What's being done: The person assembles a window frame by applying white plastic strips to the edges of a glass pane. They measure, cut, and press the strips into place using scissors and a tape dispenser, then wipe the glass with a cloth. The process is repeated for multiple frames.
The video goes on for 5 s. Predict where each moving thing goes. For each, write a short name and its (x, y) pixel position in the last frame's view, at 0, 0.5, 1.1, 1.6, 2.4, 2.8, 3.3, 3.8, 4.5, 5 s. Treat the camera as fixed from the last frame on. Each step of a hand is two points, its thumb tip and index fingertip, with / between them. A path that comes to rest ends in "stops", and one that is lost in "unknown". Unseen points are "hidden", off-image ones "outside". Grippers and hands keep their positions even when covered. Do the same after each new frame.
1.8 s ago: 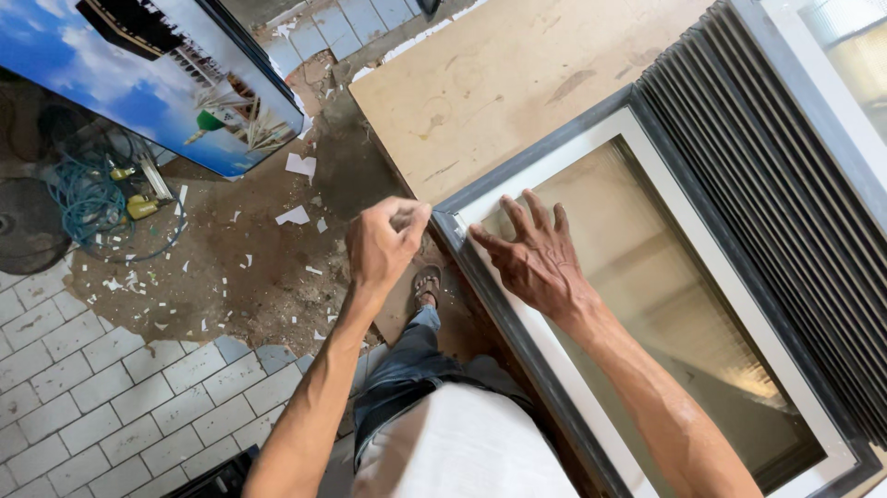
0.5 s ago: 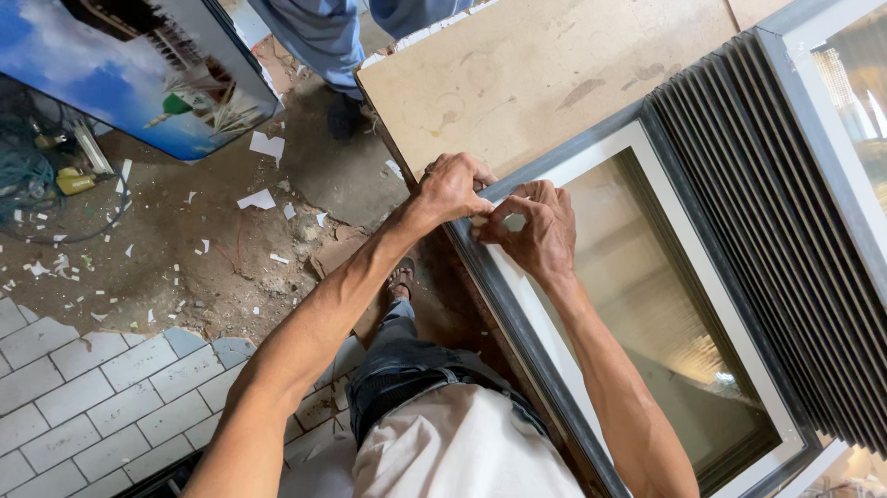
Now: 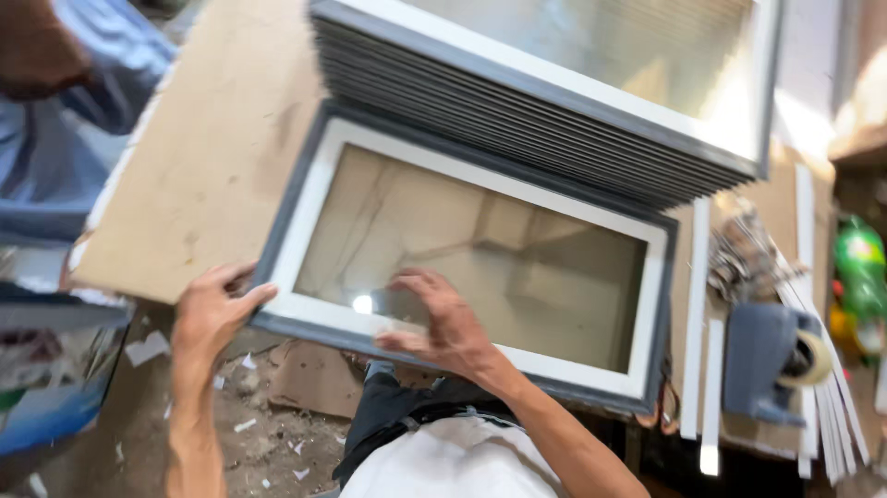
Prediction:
dark picture frame with white border: (468, 259) (490, 247) outside outside outside stops
plaid cloth: (741, 252) (741, 252) (741, 252) (741, 252) (741, 252) (741, 252) (710, 212) (619, 272) (485, 230) (264, 272)
left hand: (272, 292)/(251, 264) (239, 276)/(218, 274) outside outside outside (337, 215)/(331, 207) (329, 402)/(326, 397) (232, 266)/(210, 253) (276, 202)/(263, 181) (225, 201)/(254, 198)
right hand: (392, 343)/(404, 288) (626, 298)/(645, 288) (737, 103)/(747, 88) (703, 93)/(711, 81) (721, 149)/(714, 137) (701, 275)/(715, 258) (730, 219)/(728, 222) (603, 296)/(594, 271) (457, 245)/(502, 185) (238, 293)/(257, 231)

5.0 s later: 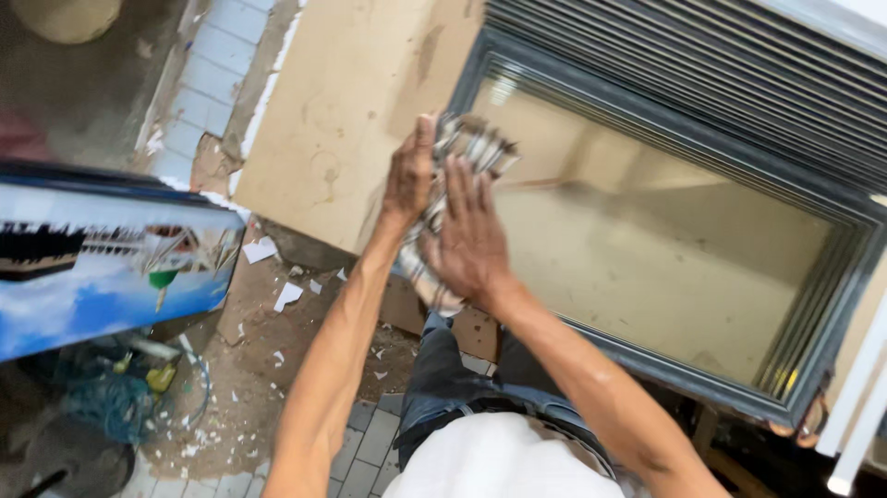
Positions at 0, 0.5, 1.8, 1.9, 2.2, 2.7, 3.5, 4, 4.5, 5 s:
plaid cloth: (455, 208) (688, 298) (528, 273) (691, 310) (815, 273) outside stops
thin bundle of long white strips: (856, 373) (856, 373) (856, 373) (856, 373) (856, 373) (856, 373) outside outside outside (785, 229)
left hand: (423, 125)/(439, 122) (476, 105)/(450, 91) (494, 78)/(452, 63) (490, 82)/(453, 66) (505, 147)/(499, 117) (830, 365)/(852, 353) outside/(863, 397) outside/(880, 387) outside/(860, 390) (742, 340)/(728, 335)
right hand: (419, 220)/(445, 161) (650, 298)/(722, 273) (565, 305)/(562, 277) (757, 307)/(755, 290) outside (846, 405)/outside (839, 446)/(813, 424) (851, 450)/(840, 424) (847, 453)/(848, 434) outside

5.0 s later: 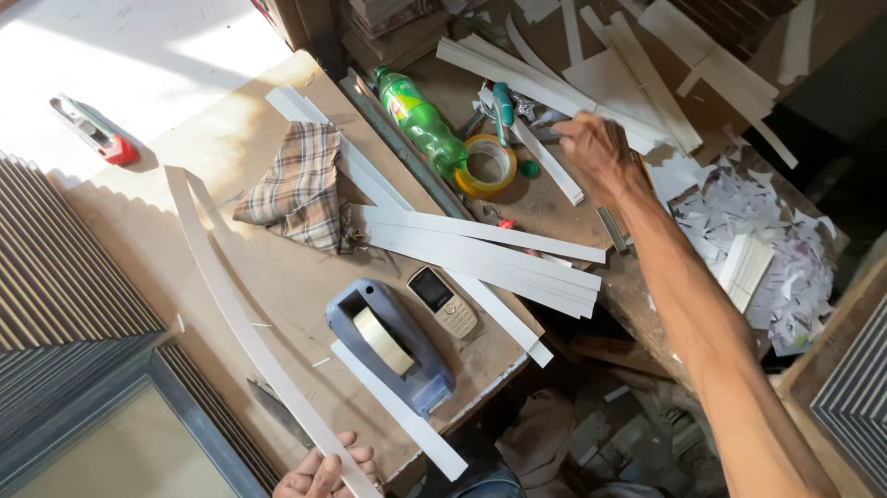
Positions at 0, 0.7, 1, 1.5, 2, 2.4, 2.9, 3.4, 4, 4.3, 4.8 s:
thin bundle of long white strips: (249, 339) (282, 308) (280, 311) (280, 344) (275, 342) (260, 315) (362, 399) (189, 454) (136, 492) outside outside
curled white paper scrap: hidden (590, 90) (304, 38) hidden hidden hidden hidden hidden hidden hidden hidden
left hand: (333, 455)/(346, 436) (345, 400)/(361, 386) (296, 424)/(329, 405) outside/(297, 491) outside (248, 495)/(298, 454) outside outside outside outside outside
right hand: (566, 136)/(554, 124) (594, 87)/(596, 87) (321, 15)/outside outside outside outside (578, 465)/(561, 455) (304, 387)/(305, 374) (209, 455)/(212, 437) (192, 465)/(195, 429) outside/(156, 465)

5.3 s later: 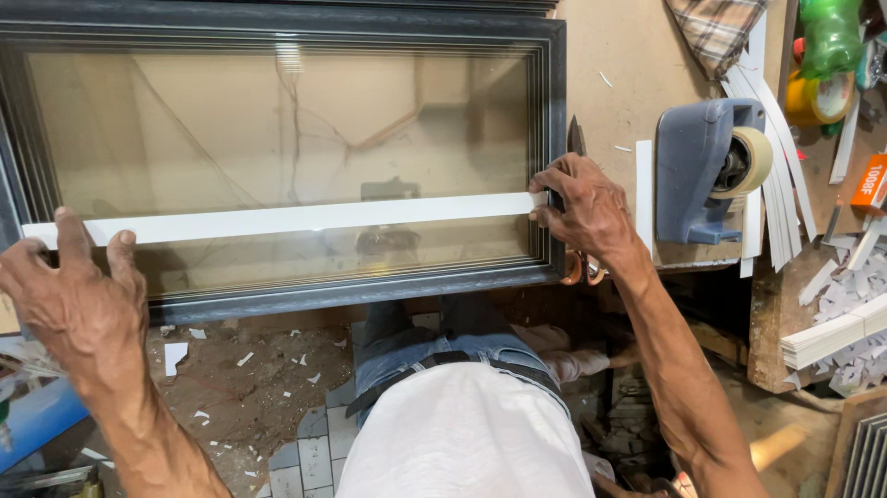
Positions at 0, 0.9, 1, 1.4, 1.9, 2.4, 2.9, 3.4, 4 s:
thin bundle of long white strips: (291, 219) (309, 216) (310, 213) (312, 214) (314, 218) (472, 254) (709, 177) (672, 131) (632, 99)
left hand: (125, 266)/(76, 245) (143, 262)/(77, 243) (136, 261)/(75, 237) (136, 261)/(82, 235) (136, 257)/(85, 232) (426, 259)/(436, 224) (687, 164)/(725, 156) (612, 213)/(622, 182) (673, 253)/(658, 252)
right hand: (534, 215)/(536, 188) (549, 219)/(558, 187) (549, 215)/(563, 189) (561, 226)/(573, 191) (544, 229)/(550, 212) (662, 323)/(661, 302) (679, 356)/(700, 341) (654, 267)/(674, 258) (645, 289)/(646, 283)

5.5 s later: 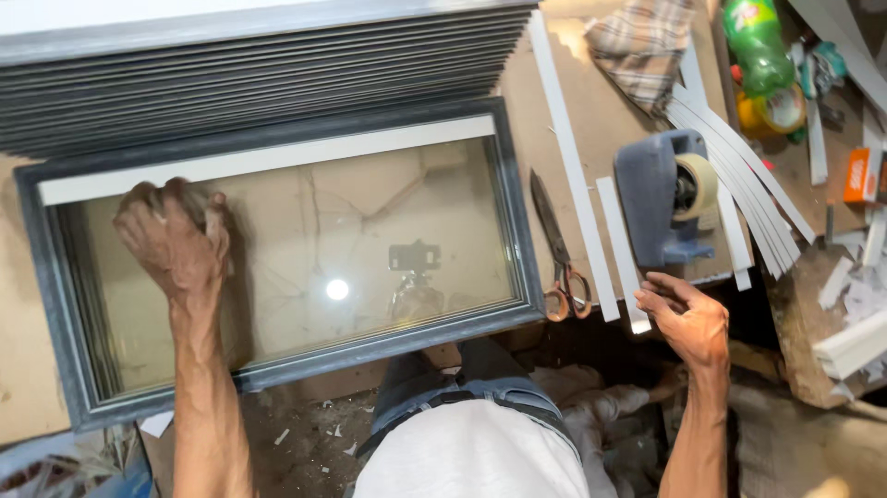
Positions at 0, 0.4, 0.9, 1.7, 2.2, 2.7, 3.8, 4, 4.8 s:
long white strip: (270, 158) (306, 143) (312, 130) stops
long white strip: hidden hidden hidden (589, 195) (444, 298) (395, 298) (329, 323) stops
left hand: (212, 208)/(176, 193) (217, 220)/(180, 201) (439, 268)/(429, 247) (645, 269)/(641, 271) (211, 304)/(202, 295) (180, 375)/(147, 380) (177, 393)/(154, 385) (173, 395)/(151, 388) (164, 396)/(149, 386)
right hand: (639, 292)/(650, 275) (638, 290)/(649, 275) (622, 293)/(641, 288) (613, 351)/(611, 354) (632, 298)/(629, 297) (559, 274)/(561, 263) (551, 267)/(562, 260) (549, 266)/(563, 254) (560, 262)/(571, 248)

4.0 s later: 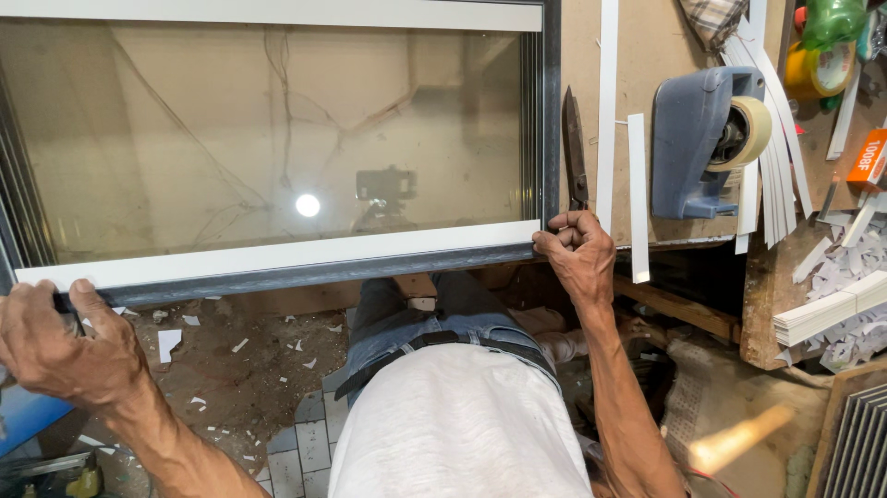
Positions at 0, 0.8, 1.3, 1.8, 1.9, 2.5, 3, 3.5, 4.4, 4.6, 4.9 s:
long white strip: (284, 255) (284, 254) (282, 261) (325, 265) stops
short white strip: (638, 198) (638, 198) (638, 198) (638, 198) (638, 198) (654, 205) (642, 187) (516, 157) (527, 149) (546, 145) (551, 153)
short white strip: hidden hidden hidden hidden hidden hidden (653, 177) (230, 166) (5, 134) (3, 136) (30, 180)
left hand: (85, 313)/(58, 299) (73, 313)/(54, 298) (55, 322)/(36, 314) (309, 262)/(300, 255) (408, 251)/(407, 239) (670, 258)/(656, 248) (640, 230)/(631, 236) (281, 234)/(269, 225) (58, 198)/(21, 176) (56, 204)/(14, 185) (82, 233)/(16, 195)
right hand: (537, 236)/(554, 225) (550, 232)/(564, 220) (609, 239)/(619, 228) (649, 269)/(675, 253) (643, 273)/(673, 260) (630, 311)/(606, 298) (622, 287)/(616, 287) (538, 240)/(540, 228) (506, 218)/(517, 190) (527, 208)/(546, 181) (574, 213)/(599, 200)

